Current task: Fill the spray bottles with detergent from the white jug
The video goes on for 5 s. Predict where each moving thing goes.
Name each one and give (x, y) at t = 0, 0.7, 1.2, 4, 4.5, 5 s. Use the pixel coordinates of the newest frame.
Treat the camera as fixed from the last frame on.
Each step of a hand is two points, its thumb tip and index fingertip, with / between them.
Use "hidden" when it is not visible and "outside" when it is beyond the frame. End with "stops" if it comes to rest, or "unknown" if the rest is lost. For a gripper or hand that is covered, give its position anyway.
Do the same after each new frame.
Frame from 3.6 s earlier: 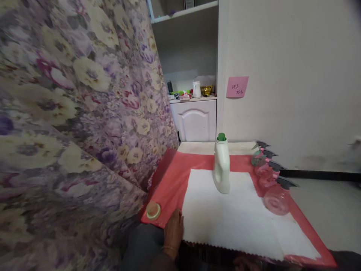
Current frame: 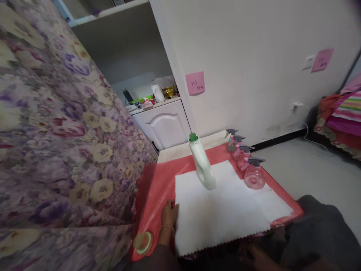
left hand: (176, 205)/(176, 203) (173, 212)/(175, 216) (170, 225)/(174, 224) (193, 224)/(185, 211) (191, 209)/(183, 200) (194, 214)/(187, 203)

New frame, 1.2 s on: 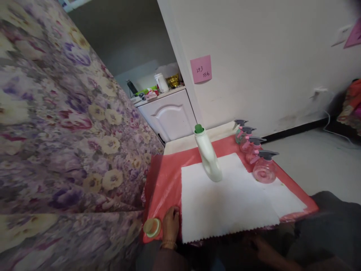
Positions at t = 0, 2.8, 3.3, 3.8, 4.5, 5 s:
left hand: (177, 212)/(180, 212) (199, 213)/(190, 201) (197, 199)/(188, 190) (199, 204)/(192, 193) (203, 245)/(201, 247) (184, 245)/(182, 243)

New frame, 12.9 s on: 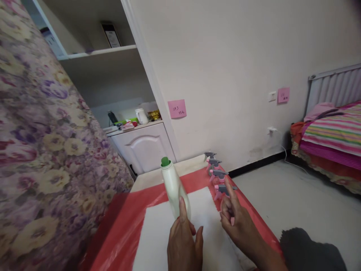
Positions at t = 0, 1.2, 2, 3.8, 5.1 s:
white detergent jug with green spout: (175, 190) (175, 190) (170, 190) (166, 205) (166, 205)
pink spray bottle with grey trigger: (227, 203) (227, 203) (227, 203) (229, 205) (216, 215)
left hand: (192, 225)/(176, 201) (175, 216)/(166, 208) (178, 202)/(175, 198) (173, 228)/(169, 226) (172, 232)/(169, 224)
right hand: (224, 213)/(227, 181) (246, 192)/(247, 180) (246, 193)/(245, 186) (230, 215)/(230, 194) (217, 227)/(217, 204)

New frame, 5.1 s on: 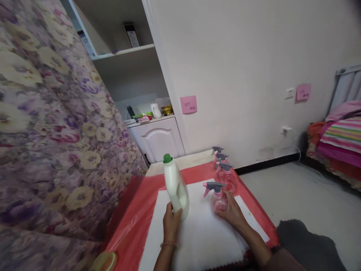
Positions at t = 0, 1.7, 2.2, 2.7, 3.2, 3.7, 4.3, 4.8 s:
pink spray bottle with grey trigger: (219, 200) (215, 208) (214, 207) (214, 205) (214, 205) (213, 205) (211, 211) (206, 215)
left hand: (180, 209)/(178, 203) (210, 224)/(209, 207) (213, 206)/(210, 196) (214, 199)/(212, 196) (213, 200)/(212, 196) (211, 205)/(207, 197) (210, 205)/(212, 203) (207, 208)/(204, 205)
right hand: (219, 210)/(221, 192) (217, 221)/(215, 196) unknown

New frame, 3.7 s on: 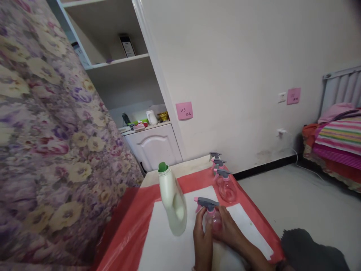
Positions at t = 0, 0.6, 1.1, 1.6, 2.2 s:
pink spray bottle with grey trigger: (213, 218) (210, 224) (205, 229) stops
left hand: (210, 218)/(206, 208) (209, 218)/(211, 215) (206, 221)/(203, 217) (206, 222)/(206, 221) (193, 236)/(193, 228)
right hand: (214, 227)/(213, 209) (211, 233)/(210, 220) (208, 234)/(206, 225) (209, 242)/(207, 222) (210, 242)/(208, 220)

